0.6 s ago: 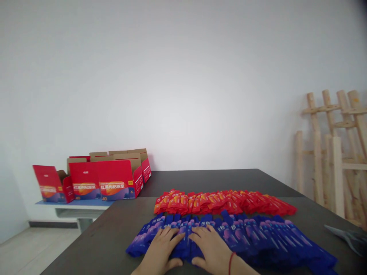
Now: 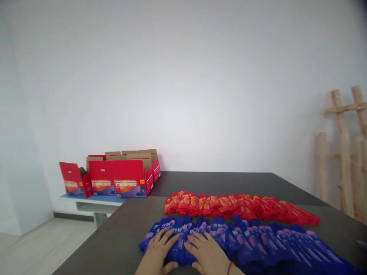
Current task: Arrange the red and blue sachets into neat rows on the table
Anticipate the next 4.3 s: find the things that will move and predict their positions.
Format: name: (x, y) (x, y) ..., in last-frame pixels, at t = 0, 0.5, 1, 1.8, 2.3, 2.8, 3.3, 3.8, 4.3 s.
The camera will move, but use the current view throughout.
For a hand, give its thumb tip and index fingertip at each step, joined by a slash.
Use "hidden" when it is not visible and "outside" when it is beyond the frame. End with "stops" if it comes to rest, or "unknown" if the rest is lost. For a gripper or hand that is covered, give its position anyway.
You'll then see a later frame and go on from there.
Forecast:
row of blue sachets: (232, 244) (232, 244) (228, 240) (229, 241) (232, 242) (217, 243) (234, 243) (235, 241) (236, 241)
left hand: (172, 268)/(180, 235) (175, 258)/(179, 233) (156, 260)/(160, 232) (165, 265)/(175, 234) outside/(216, 237) (223, 266)/(221, 241) (225, 270)/(227, 235) (234, 268)/(235, 242) (238, 273)/(237, 243)
right hand: (190, 270)/(182, 246) (175, 259)/(177, 235) (211, 257)/(206, 228) (220, 266)/(212, 240) (223, 263)/(212, 243) unknown

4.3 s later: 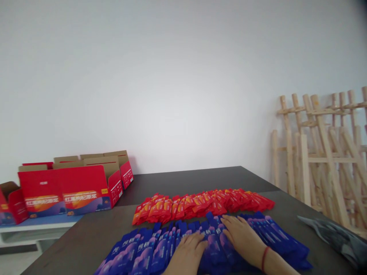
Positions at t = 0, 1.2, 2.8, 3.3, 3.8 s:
row of blue sachets: (205, 245) (206, 246) (198, 227) stops
left hand: outside/(210, 244) (235, 267)/(227, 238) (179, 222)/(185, 215) (151, 235)/(153, 205) (166, 193)/(165, 192)
right hand: (224, 232)/(217, 222) (227, 225)/(219, 224) (184, 205)/(182, 202) (161, 229)/(162, 207) (151, 228)/(152, 212)

